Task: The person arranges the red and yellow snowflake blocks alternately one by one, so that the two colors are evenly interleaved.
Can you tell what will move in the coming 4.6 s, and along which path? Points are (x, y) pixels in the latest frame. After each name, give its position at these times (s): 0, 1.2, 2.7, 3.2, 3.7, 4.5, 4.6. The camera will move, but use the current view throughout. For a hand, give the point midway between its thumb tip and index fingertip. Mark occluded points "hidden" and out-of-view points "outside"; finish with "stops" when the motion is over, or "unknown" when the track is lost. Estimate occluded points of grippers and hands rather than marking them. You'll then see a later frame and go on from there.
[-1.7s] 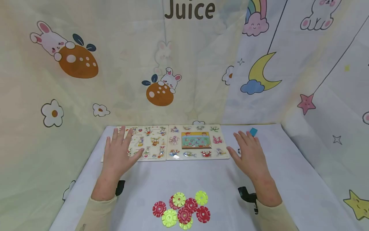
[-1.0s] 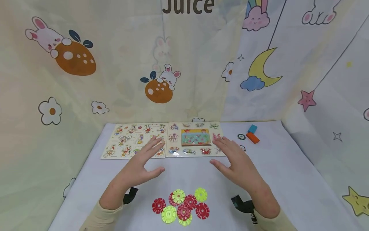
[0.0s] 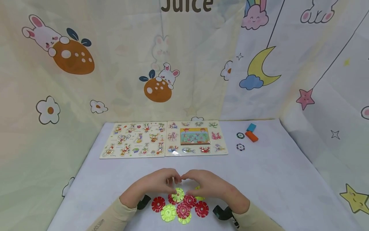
red snowflake block: (173, 198) (174, 195) (176, 196) (177, 196) (174, 193) (148, 154) (145, 151)
yellow snowflake block: (178, 194) (183, 198) (195, 186) stops
red snowflake block: (183, 210) (192, 211) (193, 215) stops
left hand: (179, 190) (180, 197) (179, 200) (180, 203) (179, 195) (151, 152) (147, 149)
right hand: (184, 188) (184, 200) (194, 186) stops

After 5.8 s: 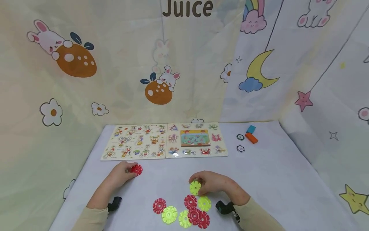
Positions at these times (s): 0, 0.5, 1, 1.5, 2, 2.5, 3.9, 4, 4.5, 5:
yellow snowflake block: (195, 188) (193, 182) (177, 167) (156, 164) (149, 169) stops
left hand: (137, 170) (137, 171) (136, 171) (136, 171) (136, 170) (136, 170) (149, 171) stops
right hand: (194, 190) (192, 182) (178, 168) (156, 165) (150, 171) (150, 172) (156, 206) (157, 210) stops

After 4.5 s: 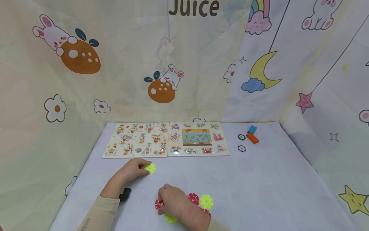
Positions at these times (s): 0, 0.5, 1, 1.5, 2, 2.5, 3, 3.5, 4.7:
red snowflake block: (160, 203) (157, 203) (155, 181) (161, 167) stops
yellow snowflake block: (206, 201) (206, 201) (206, 201) (206, 201) (206, 201) (206, 201) (206, 201) (206, 201) (208, 192)
left hand: (152, 169) (151, 169) (151, 169) (151, 169) (151, 169) (158, 167) (162, 169) stops
right hand: (160, 210) (158, 209) (153, 183) (160, 166) (165, 169) (166, 170) (171, 162) (192, 175) (207, 192)

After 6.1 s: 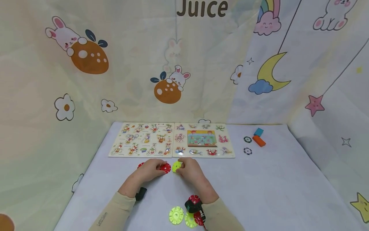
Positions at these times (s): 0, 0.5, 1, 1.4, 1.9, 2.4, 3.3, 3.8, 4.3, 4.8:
red snowflake block: (194, 201) (194, 201) (194, 201) (194, 201) (194, 202) (192, 202) (189, 168) stops
left hand: (167, 169) (169, 169) (179, 170) (178, 169) (178, 169) (178, 169) (178, 169) (185, 168) (190, 168) (190, 169)
right hand: (178, 167) (180, 169) (181, 170) (185, 179) (194, 207) (193, 203) (189, 168) (193, 171) (192, 174) (173, 220)

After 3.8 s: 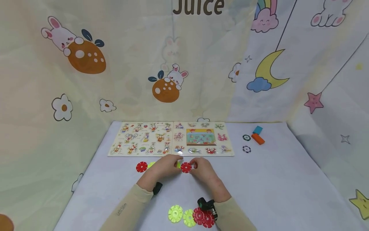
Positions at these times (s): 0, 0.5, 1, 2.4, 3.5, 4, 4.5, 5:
yellow snowflake block: (175, 214) (175, 214) (174, 214) (198, 166) stops
red snowflake block: (199, 216) (199, 216) (199, 216) (199, 216) (199, 216) (199, 216) (200, 204) (213, 168)
left hand: (184, 166) (189, 167) (189, 167) (189, 168) (200, 167) stops
right hand: (191, 169) (190, 172) (172, 218) (199, 166) (206, 173) (198, 219) (195, 209) (212, 169)

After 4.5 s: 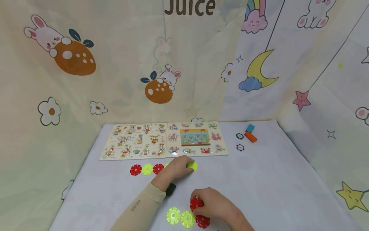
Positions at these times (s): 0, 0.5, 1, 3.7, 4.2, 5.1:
red snowflake block: (197, 204) (209, 168) (203, 167) stops
yellow snowflake block: (174, 216) (174, 216) (174, 216) hidden (199, 197) (213, 165)
left hand: (195, 167) (195, 167) (195, 168) (207, 168) stops
right hand: (192, 210) (208, 169) (205, 168) (181, 229) (197, 194) (218, 164)

